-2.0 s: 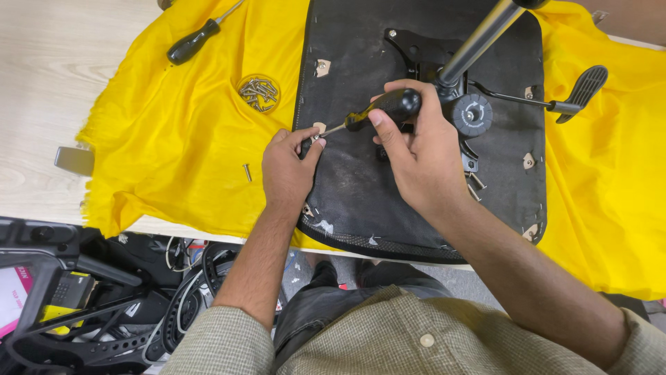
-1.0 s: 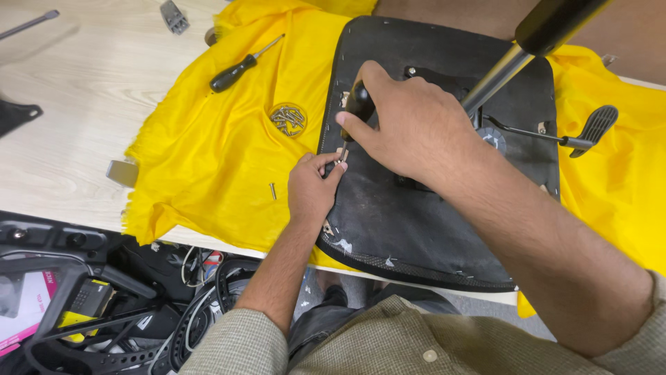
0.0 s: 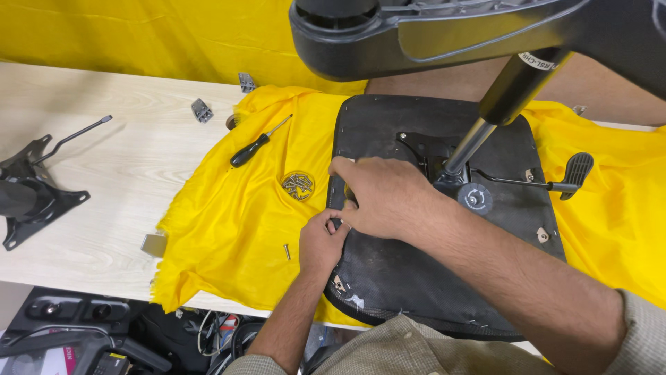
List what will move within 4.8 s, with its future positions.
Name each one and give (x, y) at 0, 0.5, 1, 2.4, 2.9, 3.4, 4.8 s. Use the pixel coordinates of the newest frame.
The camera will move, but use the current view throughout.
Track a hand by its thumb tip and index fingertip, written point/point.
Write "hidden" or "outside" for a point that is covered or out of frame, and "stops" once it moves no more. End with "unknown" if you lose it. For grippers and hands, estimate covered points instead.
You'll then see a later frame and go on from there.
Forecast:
right hand: (347, 208)/(343, 168) (352, 198)/(353, 173) (336, 198)/(362, 176) (335, 174)/(348, 176) (336, 181)/(354, 171) (350, 176)/(348, 150) (347, 174)/(382, 187)

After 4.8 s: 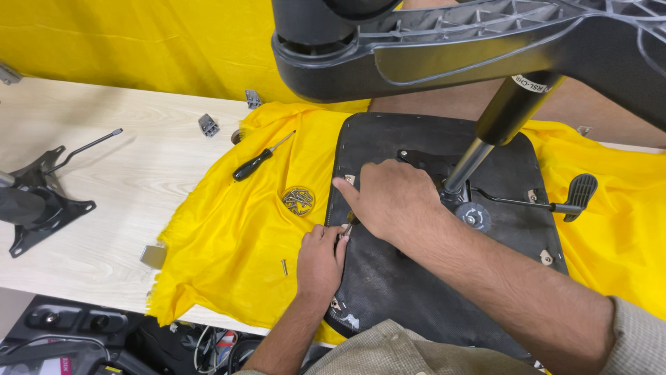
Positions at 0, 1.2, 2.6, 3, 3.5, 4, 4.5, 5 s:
black and yellow handled screwdriver: (353, 215) (363, 217) (351, 213) (354, 212) (348, 216) (348, 216) (350, 215) (342, 206)
right hand: (342, 187)/(377, 201) (356, 180)/(382, 183) (344, 193)/(332, 160) (344, 192)/(360, 189) (334, 193)/(351, 194) (342, 194)/(351, 185) (349, 198)/(336, 162) (340, 219)/(326, 173)

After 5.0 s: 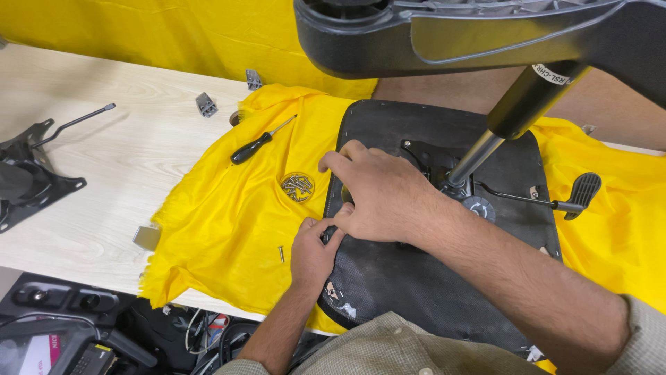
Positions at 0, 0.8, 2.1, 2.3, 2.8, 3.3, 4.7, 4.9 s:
right hand: (343, 208)/(330, 159) (345, 175)/(355, 156) (350, 176)/(340, 151) (344, 187)/(340, 150) (342, 174)/(360, 164) (359, 176)/(358, 150) (339, 184)/(366, 188) (348, 189)/(339, 157)

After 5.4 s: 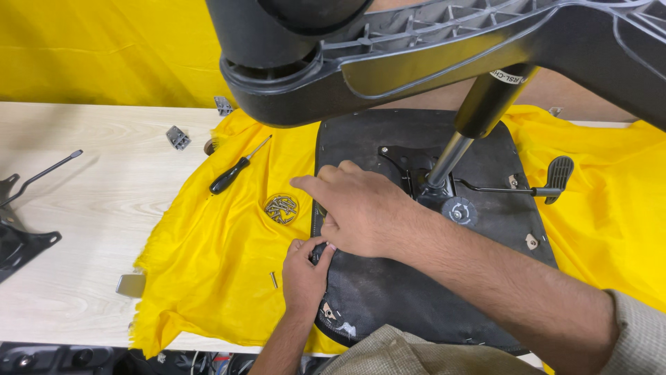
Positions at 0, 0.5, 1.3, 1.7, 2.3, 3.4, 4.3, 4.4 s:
black and yellow handled screwdriver: (328, 213) (335, 217) (332, 211) (326, 208) (339, 212) (334, 218) (341, 222) (342, 220)
right hand: (323, 218)/(294, 177) (325, 222)/(314, 185) (325, 216)/(306, 168) (321, 217)/(296, 178) (335, 214)/(316, 186) (319, 196)/(328, 186) (342, 202)/(342, 181) (335, 197)/(348, 189)

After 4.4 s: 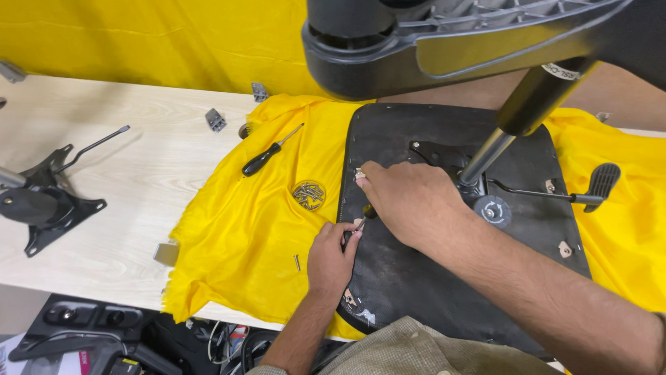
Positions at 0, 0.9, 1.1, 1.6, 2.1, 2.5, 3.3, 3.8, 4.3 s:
right hand: (364, 186)/(377, 178) (367, 198)/(368, 166) (373, 201)/(344, 175) (355, 204)/(368, 175) (351, 217)/(370, 201) (350, 220)/(334, 187) (352, 207)/(342, 161) (355, 203)/(362, 177) (360, 189)/(373, 193)

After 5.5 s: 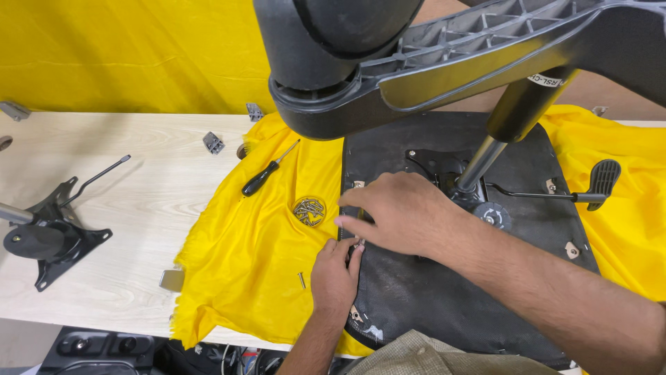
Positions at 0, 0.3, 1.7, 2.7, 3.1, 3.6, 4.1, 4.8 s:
black and yellow handled screwdriver: (363, 216) (360, 223) (360, 230) (367, 224) (369, 225) (365, 222) (362, 220) (358, 218)
right hand: (347, 225)/(349, 207) (363, 235)/(330, 207) (339, 216)/(354, 208) (371, 229)/(340, 189) (366, 237)/(335, 191) (362, 229)/(327, 186) (360, 235)/(377, 209) (355, 219)/(331, 178)

